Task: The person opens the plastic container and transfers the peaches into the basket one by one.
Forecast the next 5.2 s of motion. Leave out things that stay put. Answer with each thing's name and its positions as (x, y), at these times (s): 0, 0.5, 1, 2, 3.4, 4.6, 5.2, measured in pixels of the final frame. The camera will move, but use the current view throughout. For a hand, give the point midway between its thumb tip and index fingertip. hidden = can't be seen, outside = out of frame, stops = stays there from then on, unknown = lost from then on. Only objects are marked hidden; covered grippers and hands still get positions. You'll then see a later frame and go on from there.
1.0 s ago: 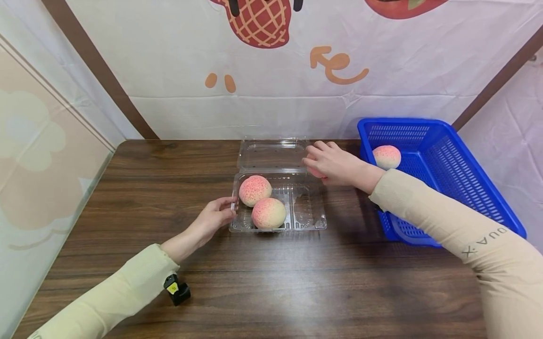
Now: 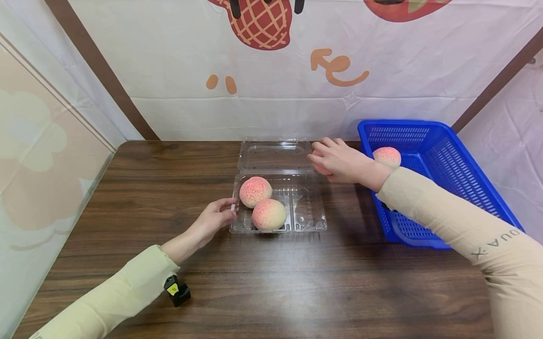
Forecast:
pink and cream peach: (323, 167) (326, 164) (330, 162) (336, 158) (346, 155) (357, 150) (361, 150)

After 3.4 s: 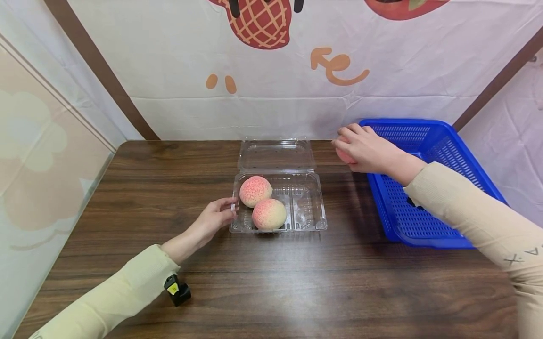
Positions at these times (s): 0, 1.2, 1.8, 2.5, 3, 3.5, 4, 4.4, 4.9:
pink and cream peach: (346, 154) (357, 150) (361, 149) (365, 148) (369, 146) (375, 144) (378, 143) (380, 142) (383, 142)
right hand: (329, 157) (341, 152) (346, 150) (350, 149) (354, 147) (359, 144) (361, 143) stops

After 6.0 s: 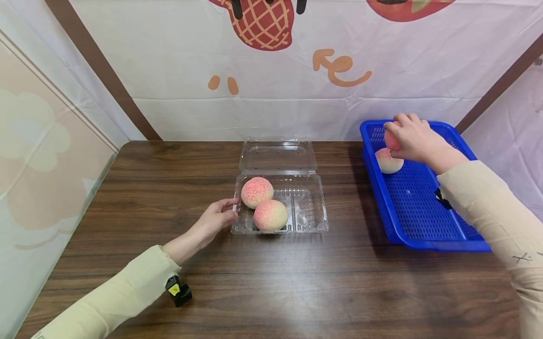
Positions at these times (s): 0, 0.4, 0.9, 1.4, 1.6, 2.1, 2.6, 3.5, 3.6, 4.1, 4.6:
pink and cream peach: (394, 140) (400, 140) (405, 141) (410, 143) (411, 143) (413, 148) (416, 152) (417, 163) (416, 164) (418, 170) (418, 172)
right hand: (377, 142) (383, 140) (388, 140) (392, 142) (394, 144) (397, 147) (400, 152) (401, 162) (401, 163) (401, 169) (399, 169)

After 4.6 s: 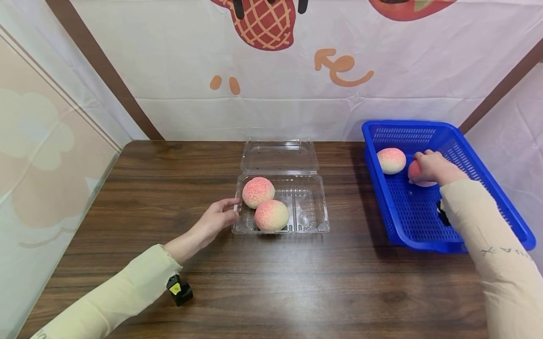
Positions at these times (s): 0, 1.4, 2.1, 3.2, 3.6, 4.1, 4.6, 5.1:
right hand: (401, 170) (399, 158) (398, 152) (394, 142) (392, 142) (388, 142) (382, 141) (376, 141)

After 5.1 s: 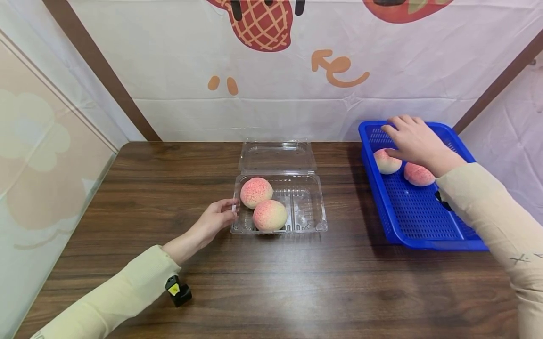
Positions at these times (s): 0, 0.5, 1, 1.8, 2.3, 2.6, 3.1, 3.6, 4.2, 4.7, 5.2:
right hand: (372, 141) (367, 141) (361, 142) (353, 144) (347, 147) (344, 150) (337, 152) (330, 154) (324, 161) (320, 163) (315, 168)

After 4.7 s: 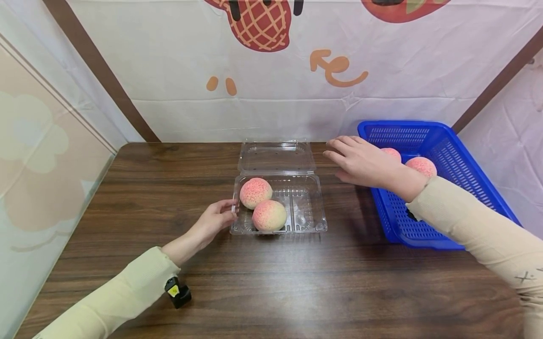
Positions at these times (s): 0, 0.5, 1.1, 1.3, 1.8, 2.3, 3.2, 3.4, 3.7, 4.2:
right hand: (319, 163) (314, 169) (309, 173) (307, 175) (302, 179) (299, 185) (290, 193) (288, 194) (284, 197) (281, 200)

